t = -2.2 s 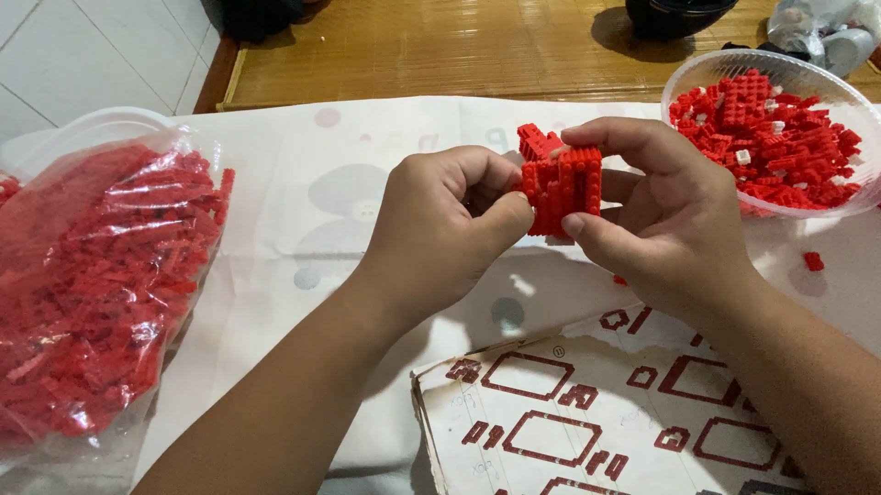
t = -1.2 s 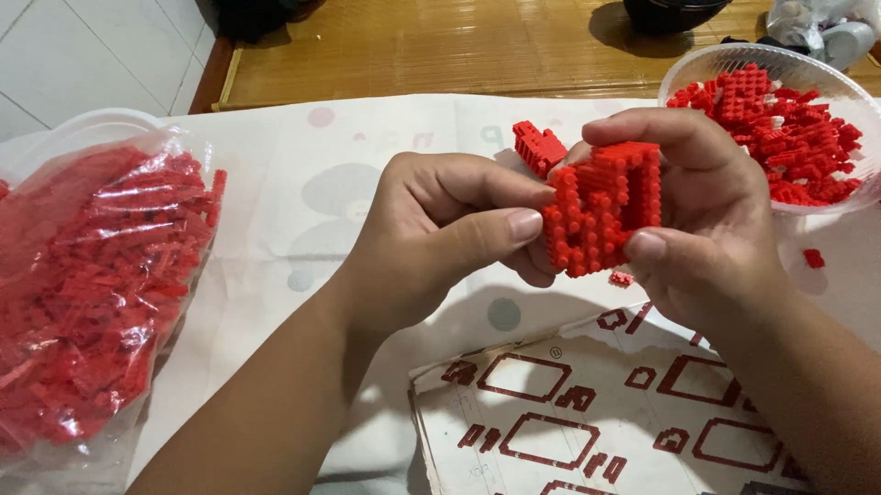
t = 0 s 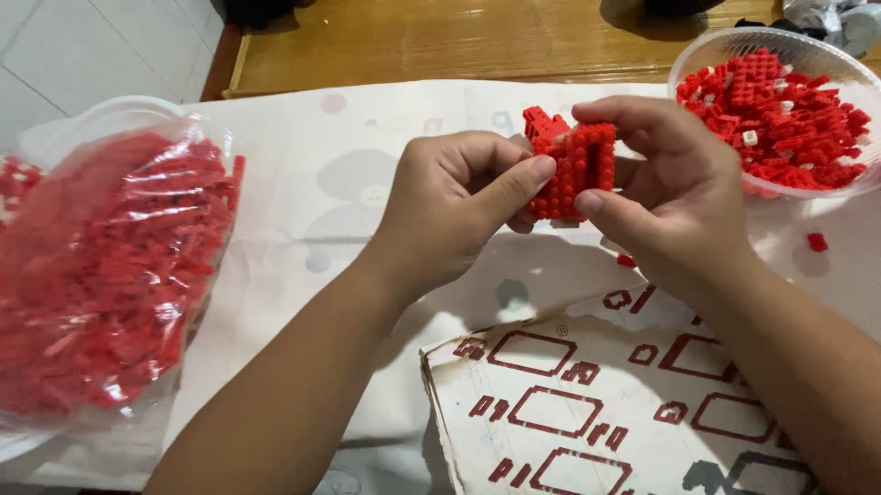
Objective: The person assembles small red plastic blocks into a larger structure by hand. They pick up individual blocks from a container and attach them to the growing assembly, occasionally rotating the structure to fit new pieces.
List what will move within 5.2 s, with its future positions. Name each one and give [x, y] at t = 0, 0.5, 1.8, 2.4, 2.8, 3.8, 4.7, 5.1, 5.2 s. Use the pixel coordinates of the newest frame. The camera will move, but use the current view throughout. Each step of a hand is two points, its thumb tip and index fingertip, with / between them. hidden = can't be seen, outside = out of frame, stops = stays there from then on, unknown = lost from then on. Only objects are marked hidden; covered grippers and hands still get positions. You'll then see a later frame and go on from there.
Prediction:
red block assembly: [574, 173] [588, 162] [532, 113] [532, 123] [567, 143] [609, 189] [595, 209] [609, 240] [609, 246]
paper instruction sheet: [630, 401] [630, 401] [619, 407] [629, 394] [609, 389] stops
left hand: [540, 174]/[540, 194] [547, 171]/[549, 178] [487, 104]/[502, 125] [485, 114]/[499, 131] [526, 140]/[534, 164] [553, 185]/[570, 197] [551, 210]/[561, 231] [540, 219]/[563, 252] [546, 225]/[563, 261]
right hand: [583, 205]/[588, 114] [605, 196]/[604, 99] [584, 451]/[548, 303] [597, 345]/[554, 283] [642, 204]/[633, 165] [654, 200]/[605, 168] [617, 236]/[603, 183] [654, 245]/[604, 211] [651, 251]/[600, 218]

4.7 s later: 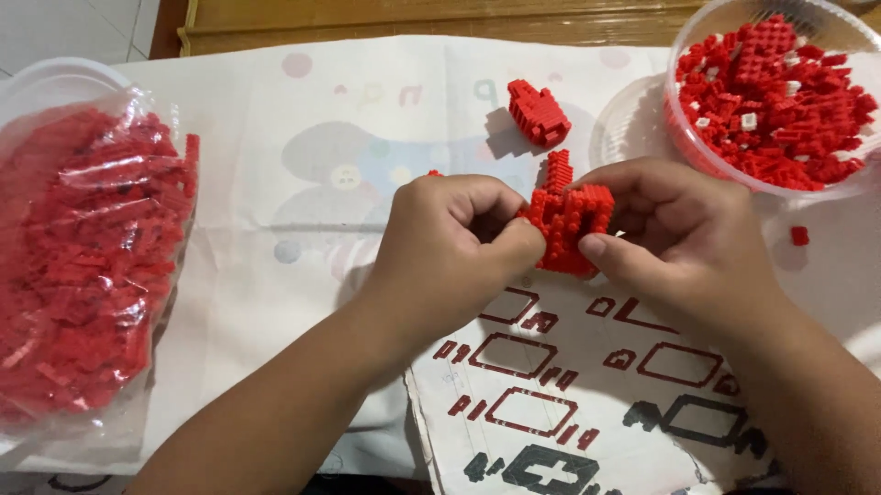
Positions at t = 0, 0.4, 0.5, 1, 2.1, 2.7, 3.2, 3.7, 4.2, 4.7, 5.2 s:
red block assembly: [570, 230] [579, 269] [578, 276] [569, 303] [560, 268] [560, 260] [563, 260] [565, 269] [565, 254] [594, 277] [579, 349]
left hand: [525, 237]/[534, 258] [511, 255]/[531, 288] [515, 265]/[531, 296] [523, 285]/[519, 293] [546, 316]/[531, 303] [550, 313]/[541, 282] [557, 312]/[542, 286] [529, 289]/[542, 276] [521, 271]/[542, 285] [527, 354]/[521, 291] [556, 380]/[580, 308]
right hand: [591, 251]/[583, 193] [623, 270]/[580, 227] [619, 276]/[576, 233] [609, 301]/[563, 255] [587, 268]/[553, 226] [576, 291]/[570, 212] [582, 280]/[573, 214] [585, 277]/[568, 216] [610, 278]/[565, 198] [631, 333]/[586, 209] [642, 388]/[553, 285]

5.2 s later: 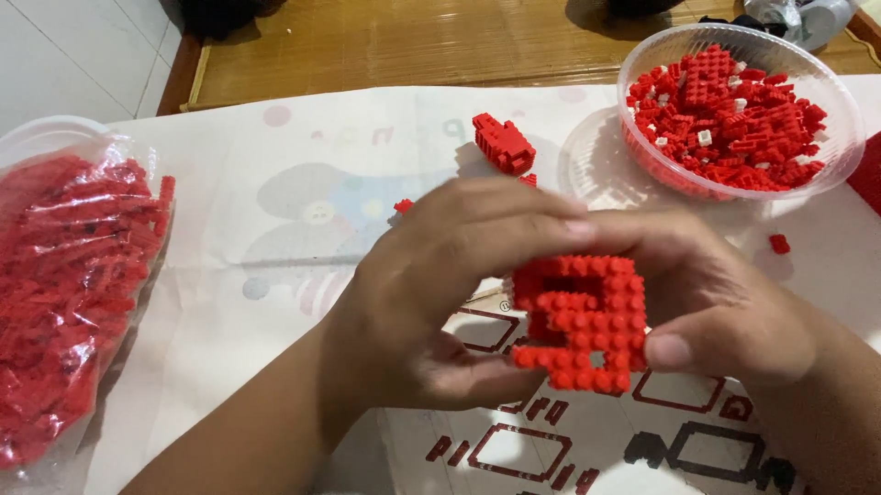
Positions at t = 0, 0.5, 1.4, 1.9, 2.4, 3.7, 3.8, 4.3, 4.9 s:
red block assembly: [581, 319] [584, 346] [551, 243] [546, 225] [542, 228] [563, 249] [564, 244] [563, 241] [553, 234]
left hand: [559, 366]/[573, 250] [586, 362]/[584, 311] [517, 269]/[532, 162] [531, 263]/[526, 193] [530, 272]/[526, 199] [546, 318]/[558, 178] [547, 318]/[555, 176] [554, 340]/[544, 181] [557, 322]/[534, 176]
right hand: [665, 358]/[544, 257] [670, 378]/[548, 290] [625, 279]/[548, 188] [572, 255]/[538, 165] [569, 254]/[537, 173] [655, 233]/[581, 182] [657, 217]/[588, 184] [712, 228]/[588, 169] [615, 254]/[602, 230]

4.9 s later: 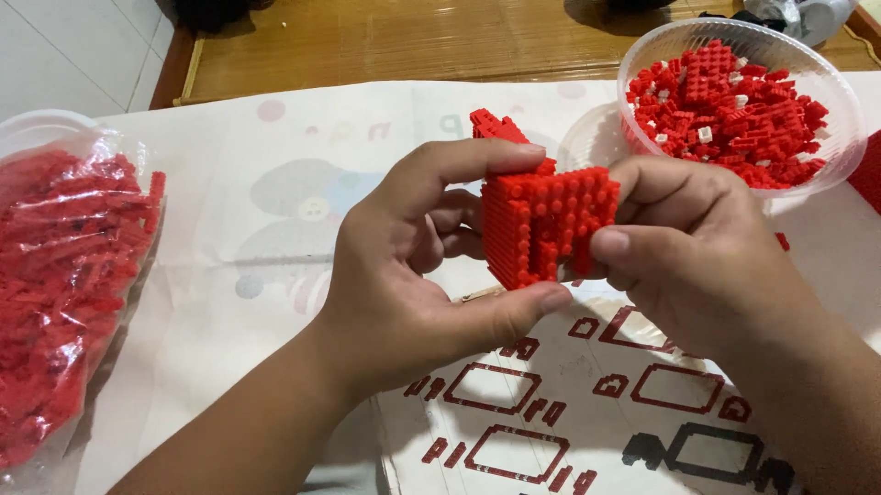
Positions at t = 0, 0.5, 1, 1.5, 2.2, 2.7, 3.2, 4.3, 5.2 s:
red block assembly: [549, 224] [550, 224] [552, 225] [556, 225] [562, 247] [557, 241] [552, 237] stops
left hand: [553, 312]/[529, 163] [559, 306]/[538, 163] [560, 306]/[540, 164] [553, 313]/[536, 161] [560, 334]/[550, 190] [561, 329]/[544, 184] [560, 313]/[542, 175] [570, 318]/[543, 179] [542, 309]/[533, 167]
right hand: [612, 245]/[599, 221] [604, 245]/[593, 225] [606, 242]/[597, 228] [634, 243]/[603, 219] [650, 229]/[610, 206] [636, 226]/[610, 214] [623, 239]/[599, 214] [617, 233]/[594, 221] [662, 247]/[616, 229]

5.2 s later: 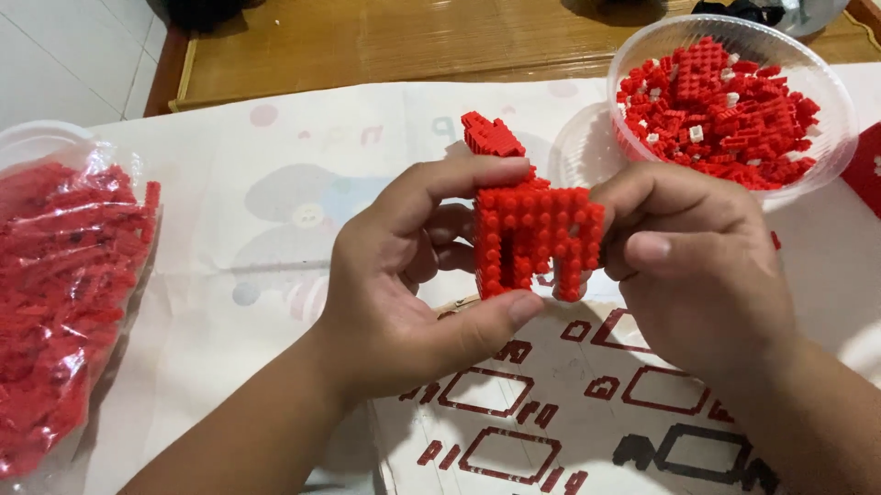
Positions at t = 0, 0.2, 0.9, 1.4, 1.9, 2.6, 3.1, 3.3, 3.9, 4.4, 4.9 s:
red block assembly: [538, 239] [547, 208] [519, 191] [501, 191] [381, 112] [376, 129] [405, 161] [436, 174] stops
left hand: [527, 315]/[516, 178] [530, 264]/[533, 134] [484, 159]/[494, 121] [461, 146]/[470, 122] [316, 61]/[388, 102] [320, 79]/[391, 84] [408, 168]/[429, 112] [446, 204]/[457, 125] [454, 206]/[452, 132] [448, 201]/[454, 133] [446, 203]/[456, 134]
right hand: [646, 251]/[602, 233] [625, 230]/[602, 211] [592, 204]/[574, 198] [608, 188]/[576, 198] [602, 206]/[571, 220] [679, 140]/[646, 143] [639, 130]/[642, 130] [817, 4]/outside [709, 118]/[711, 107] [733, 86]/[731, 67] [713, 138]/[694, 122]

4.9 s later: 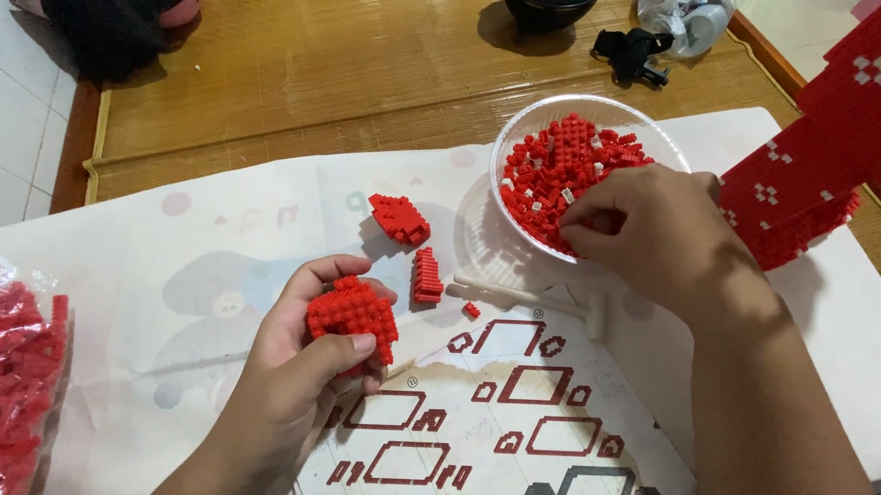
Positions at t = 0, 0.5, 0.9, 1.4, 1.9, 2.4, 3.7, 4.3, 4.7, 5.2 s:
red block assembly: [352, 319] [352, 325] [362, 333] [354, 323] [328, 313] [317, 312] [357, 321] stops
left hand: [359, 347]/[367, 266] [357, 350]/[366, 271] [344, 330]/[374, 274] [332, 312]/[359, 274] [291, 299]/[333, 263] [276, 300]/[327, 263] [350, 321]/[370, 269] [359, 323]/[376, 270] [353, 318]/[373, 272] [347, 314]/[372, 269]
right hand: [576, 245]/[563, 227] [557, 253]/[552, 237] [566, 239]/[557, 223] [607, 186]/[608, 182] [445, 401]/[428, 388] [450, 405]/[432, 398] [467, 352]/[469, 317] [463, 357]/[457, 321] [472, 352]/[464, 331] [461, 350]/[458, 326]

